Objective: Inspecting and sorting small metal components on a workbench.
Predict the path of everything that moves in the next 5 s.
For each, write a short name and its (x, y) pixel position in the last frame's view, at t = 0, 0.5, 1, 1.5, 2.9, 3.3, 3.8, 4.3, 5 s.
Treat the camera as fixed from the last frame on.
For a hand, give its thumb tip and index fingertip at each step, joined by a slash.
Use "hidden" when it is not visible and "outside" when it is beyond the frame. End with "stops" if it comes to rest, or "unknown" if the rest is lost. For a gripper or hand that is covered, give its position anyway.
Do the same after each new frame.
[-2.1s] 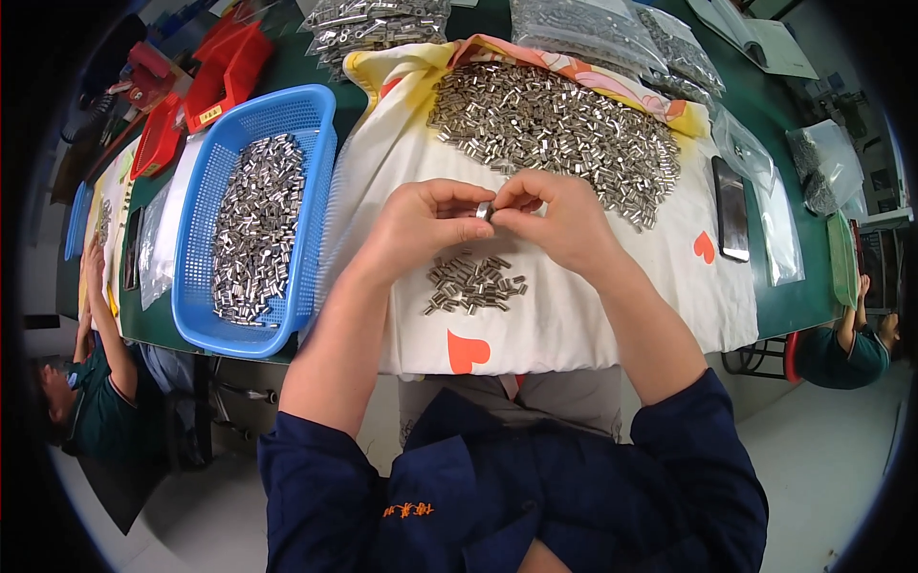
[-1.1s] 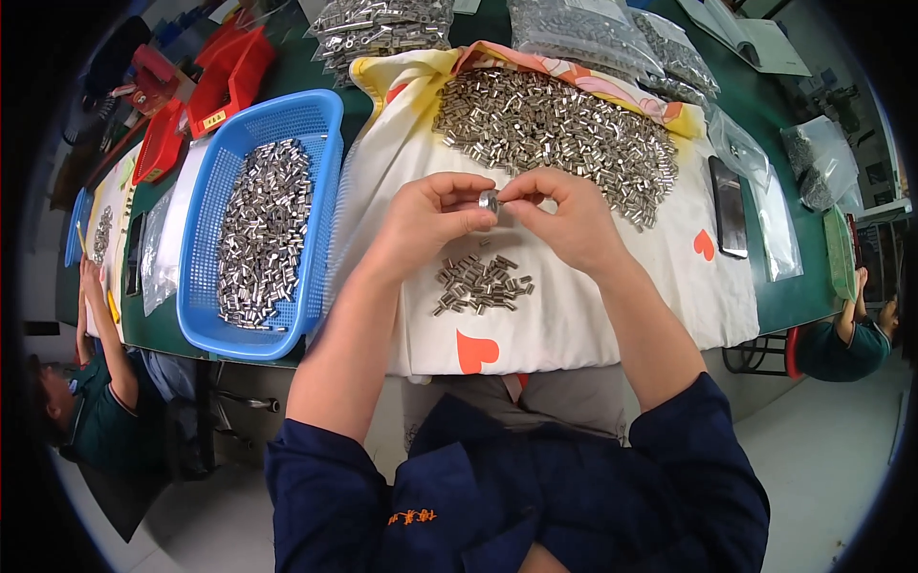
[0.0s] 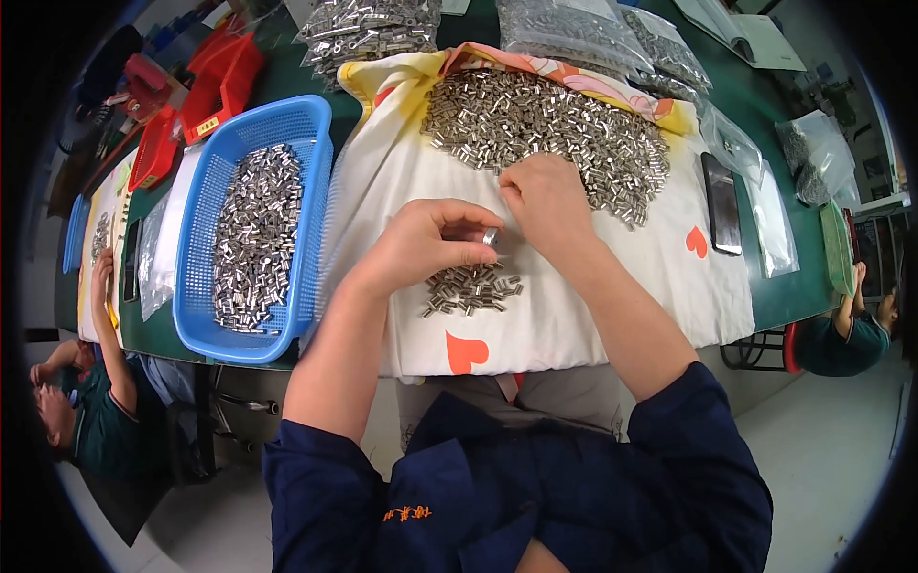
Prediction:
round metal ring gauge: (491, 236) (474, 203) (476, 206) (479, 209) (475, 204) (478, 213) (488, 230) (484, 227) (475, 204)
left hand: (489, 257)/(495, 229) (473, 219)/(476, 188) (474, 221)/(475, 197) (476, 225)/(478, 198) (474, 218)/(474, 191) (479, 228)/(481, 202) (481, 251)/(490, 220) (481, 246)/(490, 215) (475, 218)/(475, 193)
right hand: (508, 187)/(513, 185) (497, 212)/(495, 204) (494, 217)/(497, 214) (495, 214)/(503, 208) (495, 212)/(495, 208) (492, 219)/(496, 212) (527, 186)/(534, 185) (526, 196)/(529, 192) (496, 215)/(497, 211)

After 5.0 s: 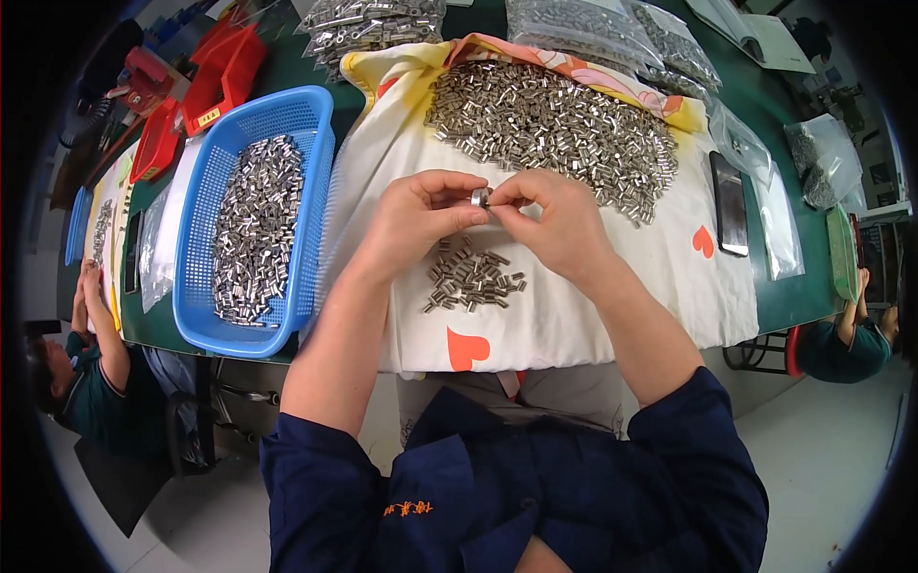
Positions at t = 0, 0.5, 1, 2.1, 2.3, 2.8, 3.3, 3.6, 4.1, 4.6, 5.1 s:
round metal ring gauge: (479, 198) (481, 209) (491, 223) (490, 222) (489, 218) (480, 198) (482, 200) (482, 204) (492, 219) (479, 197) (478, 199)
left hand: (479, 212)/(480, 187) (481, 225)/(484, 198) (489, 239)/(496, 212) (489, 238)/(493, 211) (490, 237)/(494, 210) (478, 213)/(480, 183) (480, 213)/(483, 186) (481, 218)/(482, 193) (487, 240)/(494, 210) (476, 212)/(477, 183) (480, 214)/(480, 191)
right hand: (501, 210)/(501, 205) (503, 215)/(504, 204) (533, 187)/(532, 183) (531, 179)/(536, 171) (532, 174)/(534, 172) (505, 208)/(500, 200) (502, 211)/(502, 204) (501, 215)/(503, 206) (519, 173)/(521, 168) (505, 200)/(505, 198) (504, 209)/(504, 203)

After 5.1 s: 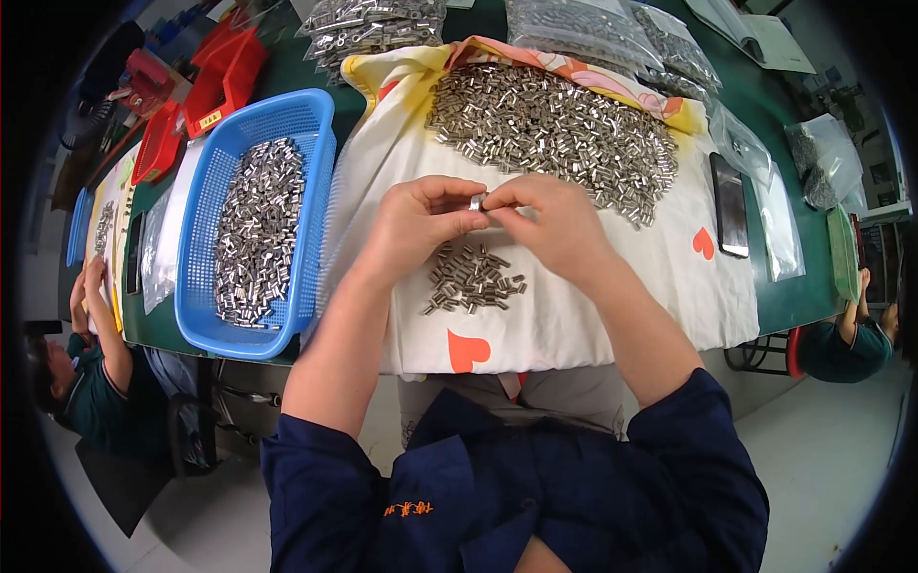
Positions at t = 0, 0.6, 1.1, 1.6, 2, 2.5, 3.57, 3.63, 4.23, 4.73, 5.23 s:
round metal ring gauge: (476, 202) (488, 223) (478, 205) (475, 205) (491, 231) (476, 198) (468, 203) (468, 202) (470, 203) stops
left hand: (478, 216)/(478, 193) (489, 240)/(492, 215) (480, 219)/(481, 190) (478, 219)/(480, 192) (486, 246)/(490, 220) (472, 211)/(475, 183) (472, 219)/(471, 190) (470, 220)/(470, 189) (468, 223)/(468, 183) (471, 230)/(470, 189) (475, 231)/(473, 191)
right hand: (502, 212)/(502, 205) (509, 183)/(511, 179) (502, 212)/(495, 206) (498, 212)/(497, 204) (532, 169)/(533, 162) (503, 206)/(503, 199) (493, 211)/(494, 208) (491, 211)/(492, 208) (492, 209)/(490, 198) (493, 215)/(504, 210) (492, 216)/(504, 213)

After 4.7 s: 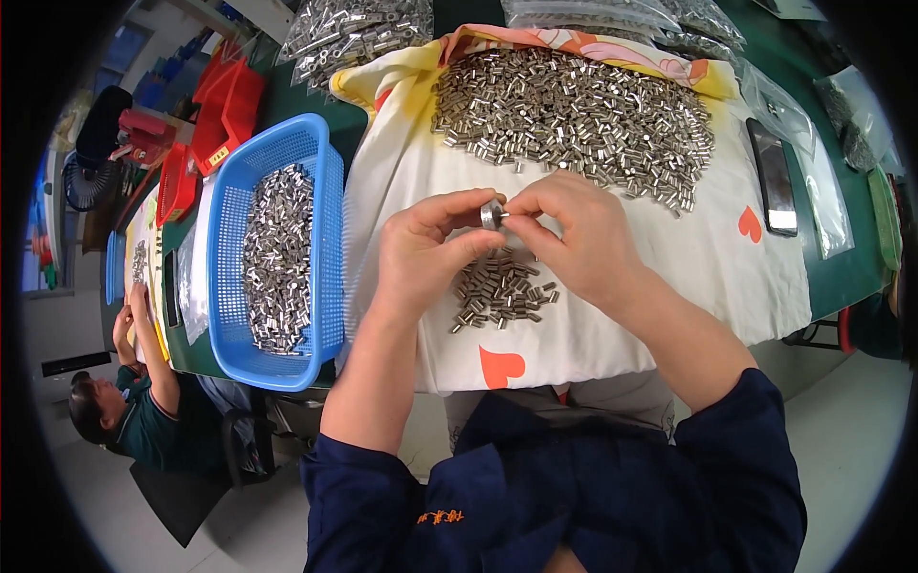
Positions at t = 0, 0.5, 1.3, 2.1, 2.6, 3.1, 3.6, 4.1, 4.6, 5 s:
round metal ring gauge: (492, 215) (493, 215) (485, 204) (658, 269) (672, 285) (683, 262) (681, 269) (673, 262) (682, 262) (687, 254)
small metal sleeve: (505, 215) (506, 215) (497, 206) hidden hidden (703, 270) (697, 273) hidden hidden hidden
left hand: (495, 239)/(489, 194) (499, 240)/(492, 196) (488, 227)/(484, 178) (664, 302)/(657, 249) (678, 311)/(676, 266) (681, 287)/(686, 242) (678, 288)/(676, 242) (664, 279)/(674, 244) (663, 271)/(690, 247) (669, 267)/(689, 234)
right hand: (515, 222)/(526, 216) (513, 223)/(527, 219) (520, 210)/(520, 202) (666, 249)/(653, 279) (687, 273)/(675, 295) (713, 278)/(707, 268) (701, 275)/(711, 268) (705, 276)/(713, 256) (682, 265)/(684, 254) (694, 268)/(693, 249)

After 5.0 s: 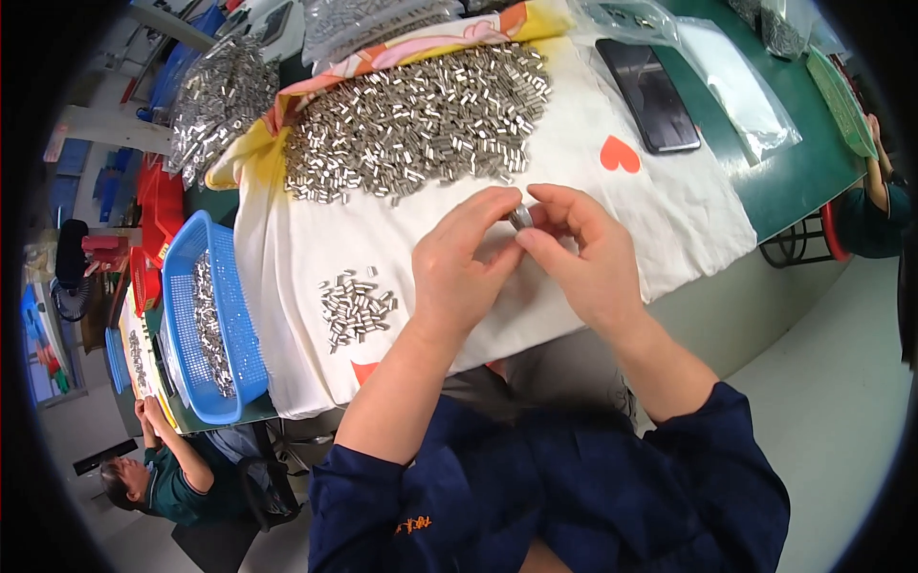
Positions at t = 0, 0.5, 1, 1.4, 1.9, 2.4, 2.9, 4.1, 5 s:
round metal ring gauge: (521, 218) (513, 211) (505, 209) (500, 202) (521, 210) (532, 217) (543, 223) (339, 310) (419, 224)
left hand: (513, 237)/(512, 196) (514, 234)/(510, 181) (502, 231)/(502, 181) (499, 218)/(500, 175) (520, 233)/(514, 184) (531, 243)/(527, 201) (541, 252)/(537, 211) (348, 326)/(329, 286) (424, 250)/(416, 203)
right hand: (528, 231)/(529, 209) (530, 241)/(534, 213) (562, 213)/(552, 193) (533, 152)/(541, 150) (546, 207)/(535, 197) (549, 222)/(547, 211) (555, 223)/(552, 215) (558, 203)/(555, 192) (450, 227)/(440, 216)

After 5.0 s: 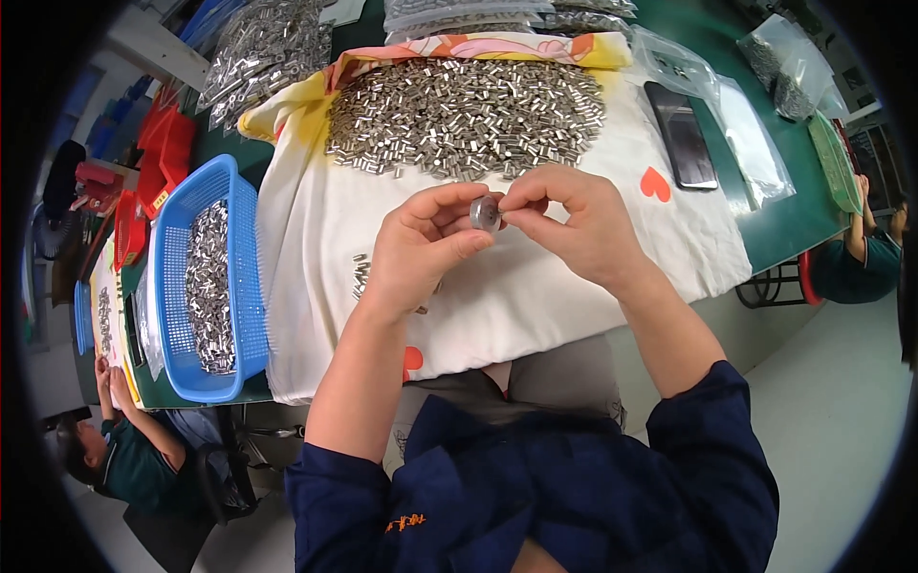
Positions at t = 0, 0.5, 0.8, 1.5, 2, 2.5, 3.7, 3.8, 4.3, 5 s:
round metal ring gauge: (485, 213) (482, 216) (478, 213) (481, 216) (482, 217) (487, 223) (407, 241) (386, 255) (473, 243) (508, 228)
left hand: (486, 239)/(484, 192) (486, 239)/(481, 194) (484, 236)/(477, 192) (485, 242)/(479, 193) (486, 243)/(482, 197) (491, 248)/(487, 204) (396, 254)/(408, 218) (372, 263)/(383, 228) (451, 258)/(455, 211) (508, 248)/(508, 202)
right hand: (517, 221)/(511, 208) (507, 220)/(505, 211) (507, 214)/(502, 203) (503, 220)/(503, 209) (505, 224)/(502, 214) (504, 227)/(503, 223) (522, 187)/(519, 182) (521, 187)/(517, 181) (517, 170)/(514, 168) (538, 224)/(532, 214)

